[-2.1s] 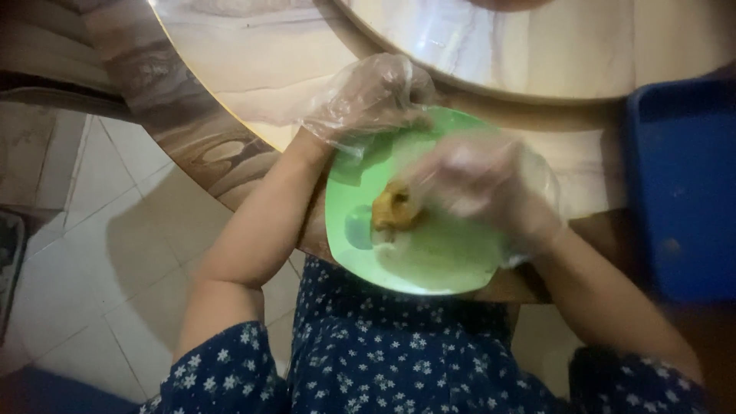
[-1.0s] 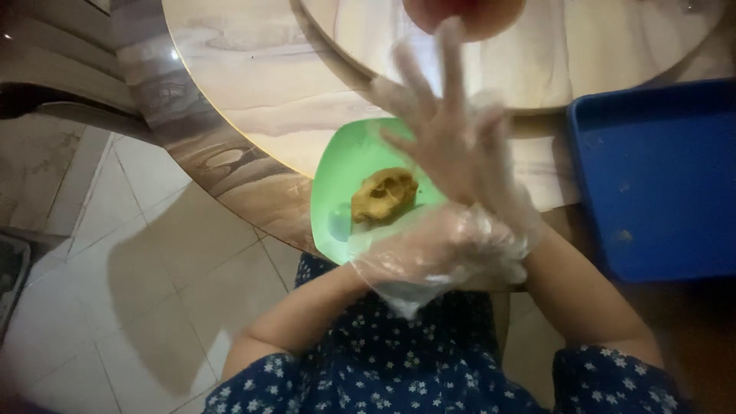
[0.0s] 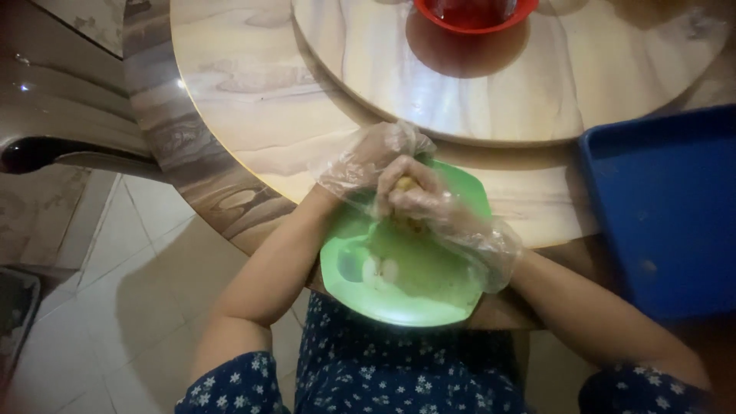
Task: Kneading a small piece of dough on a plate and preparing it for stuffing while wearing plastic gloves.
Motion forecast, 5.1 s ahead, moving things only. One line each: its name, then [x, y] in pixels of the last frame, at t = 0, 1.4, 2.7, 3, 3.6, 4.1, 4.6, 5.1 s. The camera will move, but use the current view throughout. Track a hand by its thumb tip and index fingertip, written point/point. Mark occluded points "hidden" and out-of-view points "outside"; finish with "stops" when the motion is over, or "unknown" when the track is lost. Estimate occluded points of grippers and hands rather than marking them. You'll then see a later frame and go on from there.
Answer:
yellow dough lump: [407, 198] [386, 232] [396, 235] [393, 234] [385, 244] [404, 204] [397, 229] [396, 235]
left hand: [451, 180]/[439, 155] [417, 154]/[421, 153] [420, 154]/[423, 153] [422, 154]/[424, 151] [419, 157]/[419, 160] [409, 147]/[416, 146] [415, 151]/[418, 152] [422, 154]/[418, 164]
right hand: [388, 196]/[372, 185] [379, 222]/[385, 231] [398, 206]/[390, 202] [389, 229]/[399, 220] [361, 257]/[351, 241] [375, 207]/[382, 215] [381, 216]/[374, 223] [378, 256]/[381, 224]

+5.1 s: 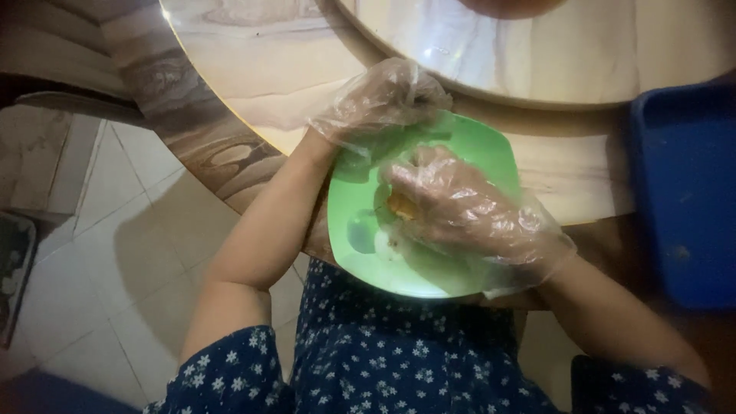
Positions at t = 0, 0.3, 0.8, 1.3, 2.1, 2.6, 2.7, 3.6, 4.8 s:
yellow dough lump: [406, 204] [402, 201] [411, 195] [408, 191] [400, 203] [416, 188] [425, 186] [385, 209] [395, 210]
left hand: [446, 112]/[438, 123] [448, 112]/[452, 105] [441, 110]/[442, 117] [447, 110]/[441, 117] [450, 110]/[424, 122] [446, 111]/[449, 112] [446, 113]/[451, 108] [444, 108]/[448, 103] [448, 109]/[440, 119]
right hand: [386, 226]/[391, 191] [389, 205]/[393, 192] [416, 220]/[383, 180] [413, 199]/[397, 204] [376, 222]/[377, 182] [385, 181]/[402, 200] [390, 177]/[405, 198] [370, 242]/[372, 203] [422, 210]/[422, 177]

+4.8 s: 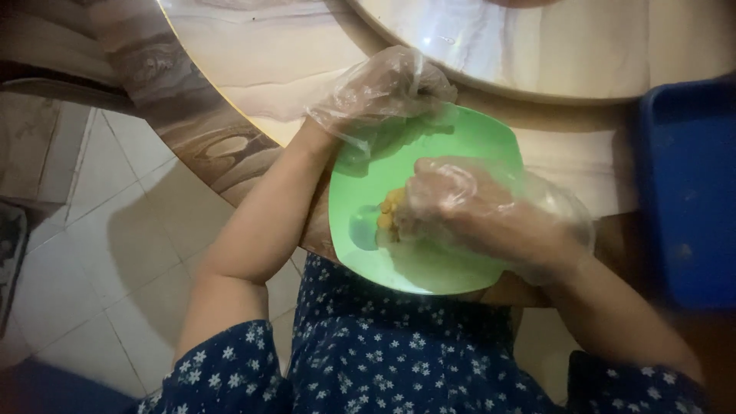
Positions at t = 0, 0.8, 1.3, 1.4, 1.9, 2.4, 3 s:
yellow dough lump: [397, 212] [406, 205] [428, 209] [428, 209] [444, 231] [439, 221] [431, 210]
green plastic plate: [425, 199] [422, 202] [425, 204] [425, 207] [432, 204] [432, 204] [442, 208]
left hand: [452, 109]/[443, 119] [441, 71]/[433, 52] [442, 110]/[453, 122] [440, 104]/[448, 105] [430, 209]/[447, 210] [443, 194]/[455, 168] [409, 151]/[425, 141]
right hand: [425, 212]/[424, 177] [385, 223]/[381, 208] [496, 192]/[405, 150] [545, 129]/[468, 99] [626, 43]/[549, 62] [504, 101]/[458, 97] [439, 124]/[423, 119]

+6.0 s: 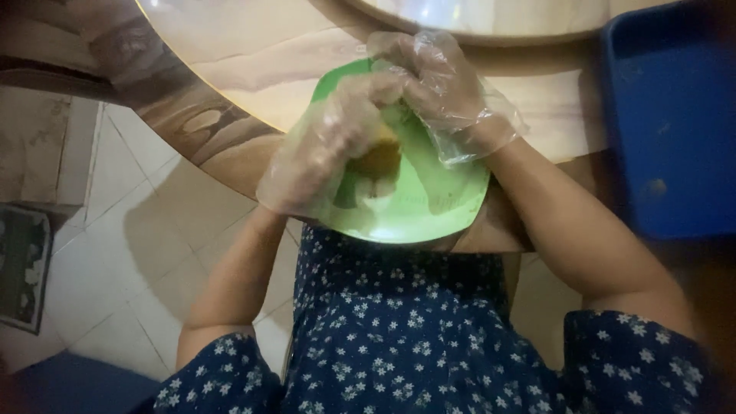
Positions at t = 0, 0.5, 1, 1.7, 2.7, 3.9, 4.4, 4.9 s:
yellow dough lump: [374, 151] [388, 158] [393, 158] [395, 160] [391, 143] [382, 146] [391, 133] [391, 130]
left hand: [373, 113]/[407, 101] [376, 176]/[399, 166] [384, 99]/[392, 54] [417, 199]/[413, 141] [420, 166]/[400, 137] [427, 213]/[413, 93] [423, 168]/[387, 123] [403, 159]/[381, 114]
right hand: [385, 69]/[371, 53] [389, 73]/[373, 71] [382, 74]/[370, 61] [383, 83]/[382, 66] [380, 84]/[385, 73] [384, 60]/[374, 82] [385, 85]/[382, 71] [383, 83]/[382, 70]

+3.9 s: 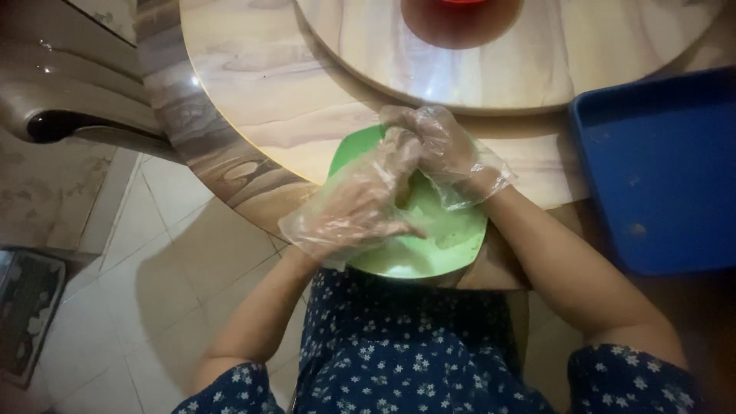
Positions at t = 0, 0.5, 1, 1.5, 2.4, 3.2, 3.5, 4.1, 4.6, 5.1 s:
yellow dough lump: [394, 184] [403, 174] [401, 175] [395, 179] [397, 190] [407, 180] [408, 177] [401, 183] [404, 186] [398, 188]
left hand: [432, 240]/[419, 144] [428, 205]/[398, 169] [410, 201]/[391, 164] [406, 207]/[403, 191] [388, 171]/[383, 157] [420, 196]/[405, 176] [425, 214]/[398, 178] [384, 186]/[377, 171] [384, 158]/[391, 157] [344, 182]/[342, 153]
right hand: [395, 119]/[387, 137] [395, 140]/[393, 129] [394, 137]/[393, 129] [393, 136]/[392, 129] [391, 139]/[389, 129] [390, 138]/[393, 129] [393, 141]/[389, 136] [393, 136]/[395, 131] [390, 139]/[397, 137] [394, 132]/[388, 132]

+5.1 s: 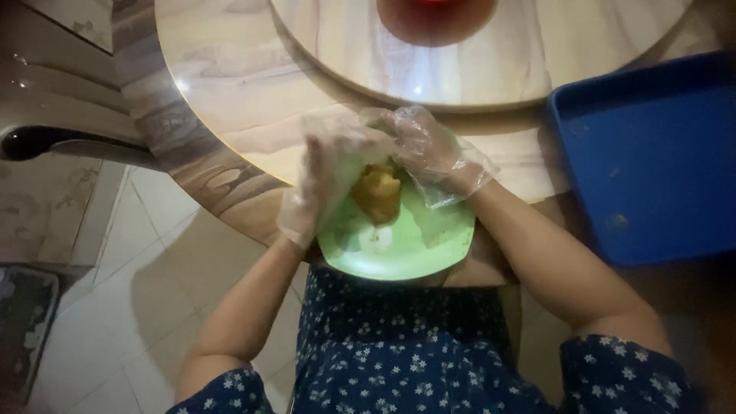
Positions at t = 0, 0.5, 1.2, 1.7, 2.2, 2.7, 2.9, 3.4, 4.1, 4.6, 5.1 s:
yellow dough lump: [377, 192] [394, 191] [376, 194] [374, 196] [374, 194] [350, 192] [351, 205] [358, 217] [365, 203] [369, 203] [359, 206]
green plastic plate: [393, 200] [391, 198] [394, 197] [394, 199] [399, 206] [406, 205] [406, 205] [404, 211] [397, 217] stops
left hand: [329, 186]/[324, 158] [401, 125]/[377, 109] [330, 166]/[350, 148] [373, 124]/[367, 127] [390, 134]/[382, 125] [390, 139]/[384, 135] [393, 156]/[388, 148] [383, 187]/[385, 172] [387, 172]/[406, 150] [398, 155]/[410, 135] [370, 176]/[377, 158]
right hand: [370, 136]/[364, 136] [366, 134]/[365, 135] [366, 149]/[378, 144] [352, 227]/[345, 196] [353, 211]/[355, 193] [372, 206]/[343, 193] [380, 228]/[352, 224] [345, 250]/[346, 197] [339, 212]/[360, 204] [337, 222]/[336, 186] [358, 209]/[363, 204]

